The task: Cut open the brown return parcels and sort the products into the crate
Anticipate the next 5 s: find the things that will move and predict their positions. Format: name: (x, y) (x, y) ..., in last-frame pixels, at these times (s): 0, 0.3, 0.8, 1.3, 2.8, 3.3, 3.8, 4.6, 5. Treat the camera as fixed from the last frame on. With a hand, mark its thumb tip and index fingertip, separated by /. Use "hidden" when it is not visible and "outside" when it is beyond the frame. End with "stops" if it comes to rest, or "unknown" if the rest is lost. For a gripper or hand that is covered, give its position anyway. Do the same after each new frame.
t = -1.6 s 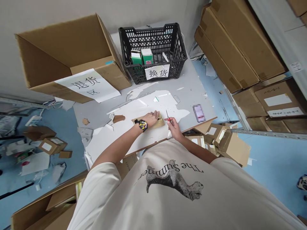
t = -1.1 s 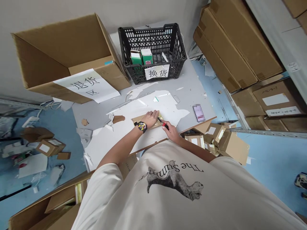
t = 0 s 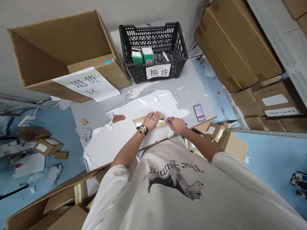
red and black utility knife: (170, 121) (171, 120) (173, 115) (154, 123) (140, 133) (138, 132) (136, 128) (128, 129) (129, 131)
left hand: (158, 119)/(161, 113) (158, 118)/(161, 113) (159, 119)/(161, 115) (155, 130)/(155, 123) (139, 134)/(141, 133) (137, 134)/(139, 132) (137, 130)/(139, 126) (128, 133)/(132, 130) (127, 135)/(131, 131)
right hand: (168, 123)/(168, 122) (170, 121)/(169, 120) (173, 117)/(172, 116) (149, 125)/(153, 123) (147, 131)/(150, 123) (149, 132)/(149, 124) stops

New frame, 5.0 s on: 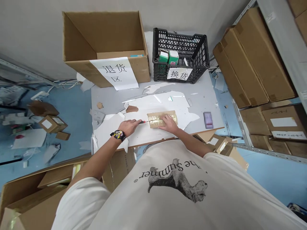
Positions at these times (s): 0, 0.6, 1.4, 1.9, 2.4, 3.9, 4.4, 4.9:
red and black utility knife: (141, 122) (140, 123) (143, 127) (142, 129) (134, 126) (141, 128) (141, 127) (134, 123)
left hand: (138, 125)/(141, 122) (136, 125)/(139, 121) (142, 129)/(144, 126) (140, 130)/(144, 128) (132, 130)/(135, 125) (141, 131)/(143, 124) (140, 130)/(143, 123) (132, 126)/(133, 119)
right hand: (158, 127)/(159, 120) (159, 127)/(158, 121) (155, 127)/(156, 121) (156, 126)/(156, 123) (158, 119)/(157, 119) (157, 118)/(150, 115) stops

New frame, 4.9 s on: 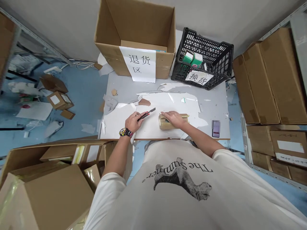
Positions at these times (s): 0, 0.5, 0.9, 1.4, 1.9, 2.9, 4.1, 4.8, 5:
small brown taped parcel: (173, 121) (172, 120) (173, 119) (172, 121) (170, 122) (173, 114) (171, 115) (171, 122) (170, 123)
red and black utility knife: (144, 116) (148, 117) (160, 117) (160, 118) (154, 125) (157, 119) (155, 121) (152, 129) (150, 131)
left hand: (142, 119)/(144, 112) (150, 121)/(148, 117) (163, 122)/(160, 118) (165, 123)/(162, 115) (158, 118)/(157, 125) (164, 113)/(158, 118) (161, 125)/(158, 116) (158, 133)/(157, 125) (153, 134)/(150, 132)
right hand: (167, 117)/(161, 113) (182, 114)/(181, 114) (179, 119)/(180, 112) (179, 124)/(178, 118) (182, 117)/(183, 114) (186, 113)/(183, 109) unknown

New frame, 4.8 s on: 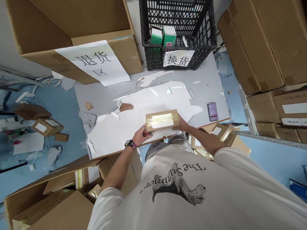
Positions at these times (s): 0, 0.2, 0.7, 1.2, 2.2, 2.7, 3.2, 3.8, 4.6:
red and black utility knife: (145, 134) (142, 136) (132, 134) (154, 120) (160, 119) (158, 121) (168, 120) (162, 121) (161, 121)
left hand: (152, 136)/(149, 127) (146, 139)/(143, 137) (133, 131)/(134, 129) (157, 123)/(155, 113) (155, 131)/(148, 112) stops
right hand: (172, 129)/(173, 111) (172, 129)/(173, 113) (173, 126)/(172, 111) (159, 129)/(154, 116) (160, 121)/(158, 119) (160, 124)/(157, 121) (172, 123)/(167, 121) (163, 125)/(156, 123) (164, 124)/(160, 123)

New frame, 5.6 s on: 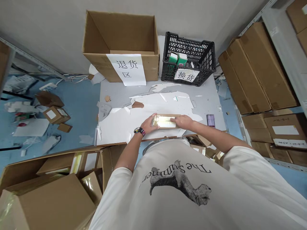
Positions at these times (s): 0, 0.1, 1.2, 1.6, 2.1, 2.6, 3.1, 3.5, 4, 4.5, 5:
red and black utility knife: (173, 119) (173, 119) (188, 119) (197, 122) (185, 120) (187, 122) (192, 124) (189, 126) (187, 125) (186, 129) (187, 127)
left hand: (159, 127)/(157, 114) (159, 127)/(157, 114) (159, 127)/(157, 114) (159, 127)/(157, 113) (159, 127)/(157, 114) (159, 127)/(157, 114) (170, 128)/(172, 118) (175, 128)/(174, 122) stops
right hand: (178, 123)/(172, 121) (178, 122)/(173, 121) (195, 122)/(187, 121) (199, 126)/(191, 123) (188, 124)/(181, 121) (193, 125)/(187, 123) (195, 127)/(191, 122) (191, 129)/(186, 124) (187, 129)/(183, 125) (186, 132)/(182, 129) (189, 129)/(185, 124)

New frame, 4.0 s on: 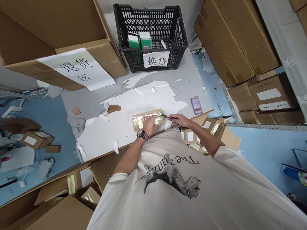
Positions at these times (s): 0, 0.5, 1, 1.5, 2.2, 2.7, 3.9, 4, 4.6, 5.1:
red and black utility knife: (171, 118) (171, 122) (172, 119) (170, 118) (168, 117) (171, 114) (167, 112) (160, 118) (122, 132) (127, 133)
left hand: (158, 124)/(158, 118) (158, 123)/(159, 119) (159, 124)/(158, 118) (159, 124)/(159, 119) (159, 124)/(159, 118) (160, 124)/(159, 118) (160, 124)/(158, 115) (159, 123)/(156, 116) (123, 134)/(125, 131) (125, 135)/(129, 132)
right hand: (171, 122)/(168, 118) (172, 125)/(168, 123) (174, 121)/(169, 116) (171, 121)/(168, 115) (170, 119)/(167, 114) (172, 117)/(168, 112) (164, 113)/(165, 110) (155, 117)/(158, 113) (142, 129)/(140, 120) (143, 130)/(141, 124)

